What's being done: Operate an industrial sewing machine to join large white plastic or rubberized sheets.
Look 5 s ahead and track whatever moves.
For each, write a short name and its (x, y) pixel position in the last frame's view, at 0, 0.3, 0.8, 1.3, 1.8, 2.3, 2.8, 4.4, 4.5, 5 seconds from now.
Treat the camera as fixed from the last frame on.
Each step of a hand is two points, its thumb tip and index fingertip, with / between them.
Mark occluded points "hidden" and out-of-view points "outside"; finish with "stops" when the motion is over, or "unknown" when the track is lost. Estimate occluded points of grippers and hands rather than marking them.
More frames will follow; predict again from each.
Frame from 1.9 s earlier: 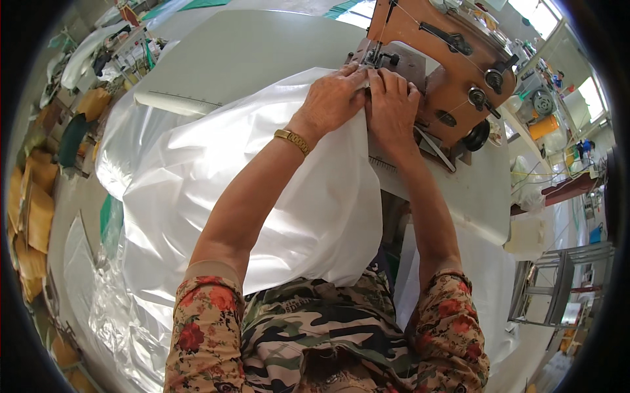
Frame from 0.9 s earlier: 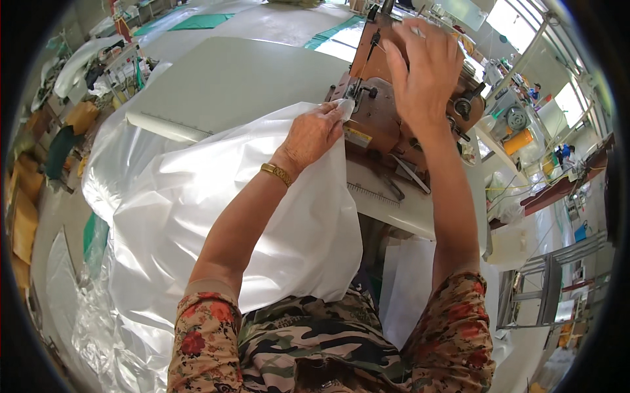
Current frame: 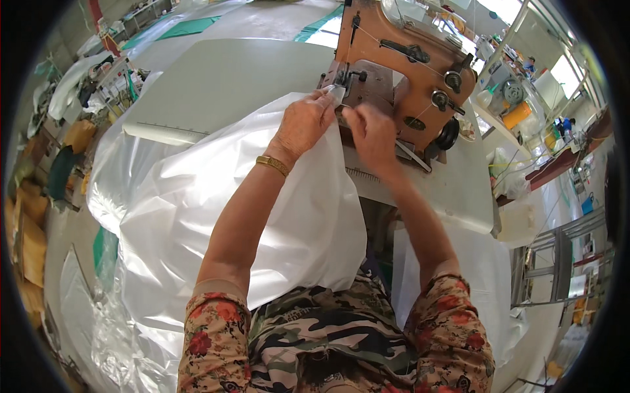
large white woven plastic sheet: (236, 201) (229, 197) (226, 194) (222, 199) (239, 220) (239, 220) (236, 228) (231, 228) stops
left hand: (330, 106)/(331, 96) (329, 104)/(329, 96) (329, 106)/(329, 97) (332, 108)/(327, 97) (308, 264)/(291, 252) (290, 263)/(287, 254) (290, 258)/(290, 255) (286, 243)/(289, 249) (286, 243)/(288, 250) (299, 250)/(295, 259)
right hand: (345, 110)/(355, 115) (322, 151)/(318, 156) (315, 151)/(313, 160) (323, 150)/(313, 154) (339, 251)/(338, 234) (374, 237)/(381, 231) (317, 269)/(321, 269) (302, 257)/(303, 265) (299, 255)/(302, 263) (368, 234)/(376, 233)

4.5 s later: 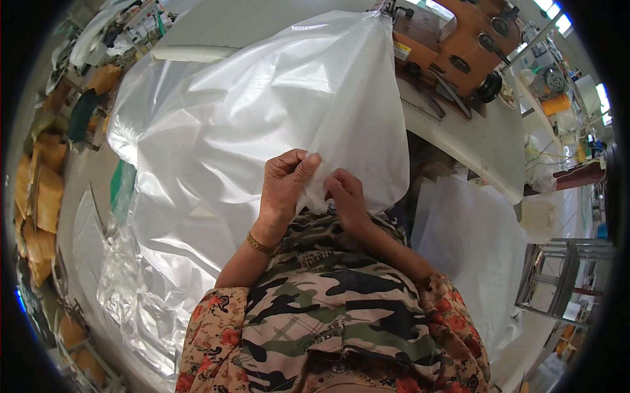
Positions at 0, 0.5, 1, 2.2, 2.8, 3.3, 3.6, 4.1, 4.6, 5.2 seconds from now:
large white woven plastic sheet: (258, 138) (255, 139) (249, 143) (209, 91) (220, 110) (217, 116) (216, 120) (217, 119) (216, 119) (222, 123)
left hand: (315, 155)/(316, 164) (328, 165)/(323, 174) (343, 175)/(346, 171) (267, 154)/(278, 145) (280, 165)/(286, 153) (264, 150)/(265, 131) (284, 152)/(276, 126) (284, 140)/(277, 136) (271, 133)/(271, 123) (295, 147)/(301, 133)
right hand: (326, 178)/(327, 187) (402, 167)/(409, 167) (334, 224)/(343, 220) (225, 161)/(217, 146) (358, 63)/(352, 52) (374, 31)/(372, 28) (373, 31)/(373, 27) (378, 34)/(373, 29) (376, 28)/(374, 27) (372, 31)/(372, 27)

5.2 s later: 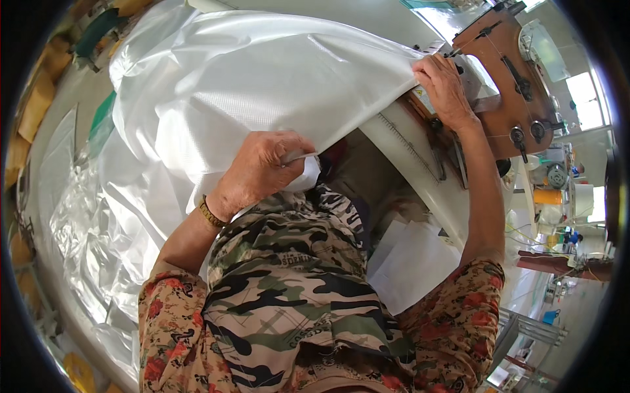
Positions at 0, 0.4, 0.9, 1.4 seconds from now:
large white woven plastic sheet: (231, 106) (257, 112) (273, 94) (276, 87)
left hand: (297, 161)/(309, 150) (338, 196)/(344, 189) (323, 189)/(331, 182) (325, 180)/(339, 168)
right hand: (418, 73)/(419, 69) (416, 81)/(431, 75) (416, 97)/(427, 76) (413, 96)/(426, 73)

